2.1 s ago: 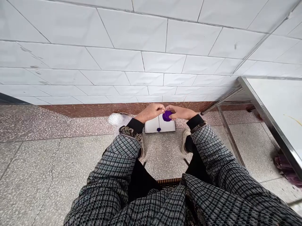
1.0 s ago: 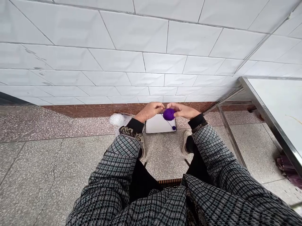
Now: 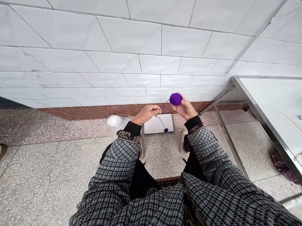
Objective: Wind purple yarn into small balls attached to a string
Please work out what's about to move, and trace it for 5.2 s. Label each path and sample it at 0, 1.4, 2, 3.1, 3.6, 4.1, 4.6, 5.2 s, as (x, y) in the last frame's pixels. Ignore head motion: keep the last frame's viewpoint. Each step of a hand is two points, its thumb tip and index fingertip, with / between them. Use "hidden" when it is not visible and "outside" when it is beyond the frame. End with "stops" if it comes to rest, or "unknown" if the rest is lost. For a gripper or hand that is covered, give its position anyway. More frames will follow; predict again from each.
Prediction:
large purple yarn ball: (176, 99) (174, 101) (175, 105) (179, 95) (167, 120) (175, 98) (166, 117) (169, 112)
left hand: (160, 111)/(160, 115) (165, 116)/(165, 119) (162, 113)/(160, 116) (163, 115)/(162, 118) (161, 114)/(161, 116) (164, 117)/(162, 120) (160, 112)/(160, 115) (163, 115)/(162, 118)
right hand: (179, 102)/(175, 96) (173, 102)/(175, 98) (178, 108)/(171, 102) (179, 97)/(177, 95) (169, 122)/(166, 116) (173, 99)/(177, 96) (169, 120)/(165, 113) (169, 114)/(169, 108)

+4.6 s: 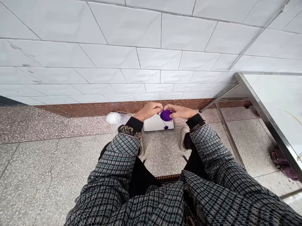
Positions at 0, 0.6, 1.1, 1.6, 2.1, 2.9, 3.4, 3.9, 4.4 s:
large purple yarn ball: (166, 116) (169, 109) (170, 107) (169, 112) (175, 97) (169, 110) (173, 102) stops
small purple yarn ball: (166, 127) (163, 124) (164, 124) (164, 125) (169, 126) (169, 127) (168, 127) (167, 125) (159, 127)
left hand: (160, 110)/(160, 113) (163, 113)/(162, 116) (162, 111)/(161, 115) (162, 113)/(161, 117) (161, 110)/(159, 114) (161, 109)/(160, 112) (164, 114)/(164, 117) (162, 110)/(161, 113) (165, 115)/(163, 118)
right hand: (169, 118)/(165, 111) (169, 112)/(169, 106) (173, 108)/(170, 101) (169, 114)/(168, 108) (175, 101)/(174, 95) (171, 113)/(167, 107) (170, 102)/(175, 99) (175, 106)/(171, 100) (169, 104)/(173, 100)

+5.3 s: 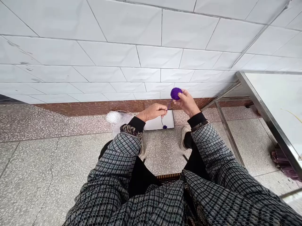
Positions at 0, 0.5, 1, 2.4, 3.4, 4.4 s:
large purple yarn ball: (176, 94) (173, 111) (166, 100) (166, 109) (166, 114) (166, 116)
small purple yarn ball: (165, 127) (166, 127) (170, 124) (163, 128) stops
left hand: (166, 113)/(164, 117) (162, 111)/(162, 115) stops
right hand: (176, 94)/(178, 92) (176, 113)/(170, 106) (164, 101)/(167, 96) (164, 111)/(163, 105) (166, 115)/(161, 111) (166, 117)/(164, 112)

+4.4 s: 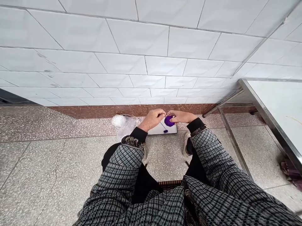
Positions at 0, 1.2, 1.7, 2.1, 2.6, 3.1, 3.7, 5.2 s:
large purple yarn ball: (169, 121) (169, 114) (170, 109) (169, 116) (171, 109) (172, 103) (168, 115) (168, 114)
small purple yarn ball: (166, 131) (167, 131) (165, 131) (168, 131) (159, 129) (157, 131) (160, 127) (156, 132)
right hand: (170, 121)/(168, 116) (172, 115)/(166, 110) (168, 110)/(170, 106) (171, 116)/(166, 110) (169, 110)/(171, 105) (173, 104)/(172, 100) (170, 118)/(165, 112) (168, 117)/(167, 111)

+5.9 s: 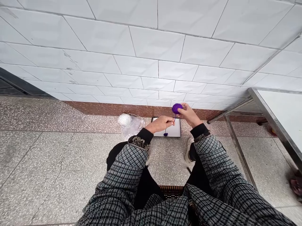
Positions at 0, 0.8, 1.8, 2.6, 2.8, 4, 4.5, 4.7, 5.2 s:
large purple yarn ball: (177, 109) (178, 108) (176, 109) (178, 108) (177, 118) (178, 116) (178, 117) (177, 122) (178, 114)
left hand: (172, 123)/(173, 126) (172, 120)/(171, 123) (171, 117)/(171, 120) (171, 119)/(172, 122) (171, 118)/(172, 121) (169, 114)/(170, 117) (172, 119)/(173, 122) (171, 113)/(171, 116) (175, 120)/(175, 123)
right hand: (176, 110)/(179, 106) (179, 109)/(180, 105) (176, 111)/(177, 106) (178, 110)/(181, 106) (176, 121)/(176, 114) (181, 118)/(177, 111) (177, 119)/(178, 113) (179, 124)/(176, 116) (178, 117)/(179, 111)

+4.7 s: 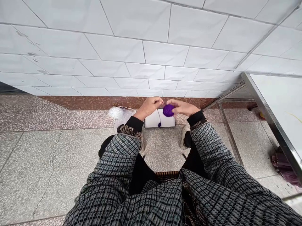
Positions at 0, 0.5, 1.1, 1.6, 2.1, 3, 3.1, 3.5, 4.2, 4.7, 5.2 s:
large purple yarn ball: (169, 110) (171, 103) (175, 92) (169, 109) (172, 98) (173, 94) (172, 96) (165, 110) (167, 113) (179, 90) (166, 109)
small purple yarn ball: (159, 124) (157, 125) (159, 120) (160, 130) (159, 133) (159, 131) (159, 131) (159, 131) (157, 129) (154, 136) (154, 135)
left hand: (162, 103)/(162, 105) (166, 109)/(167, 112) (168, 113)/(168, 116) (163, 105)/(163, 108) (168, 115)/(168, 118) (167, 111)/(167, 115) (166, 110)/(166, 113) (160, 102)/(160, 105) (162, 105)/(162, 109) (166, 111)/(165, 114) (162, 105)/(161, 107)
right hand: (171, 113)/(167, 105) (170, 106)/(171, 100) (175, 93)/(178, 90) (172, 112)/(168, 104) (170, 99)/(174, 94) (172, 97)/(176, 91) (170, 101)/(173, 93) (168, 114)/(164, 104) (169, 116)/(165, 109) (178, 90)/(180, 88) (168, 113)/(166, 106)

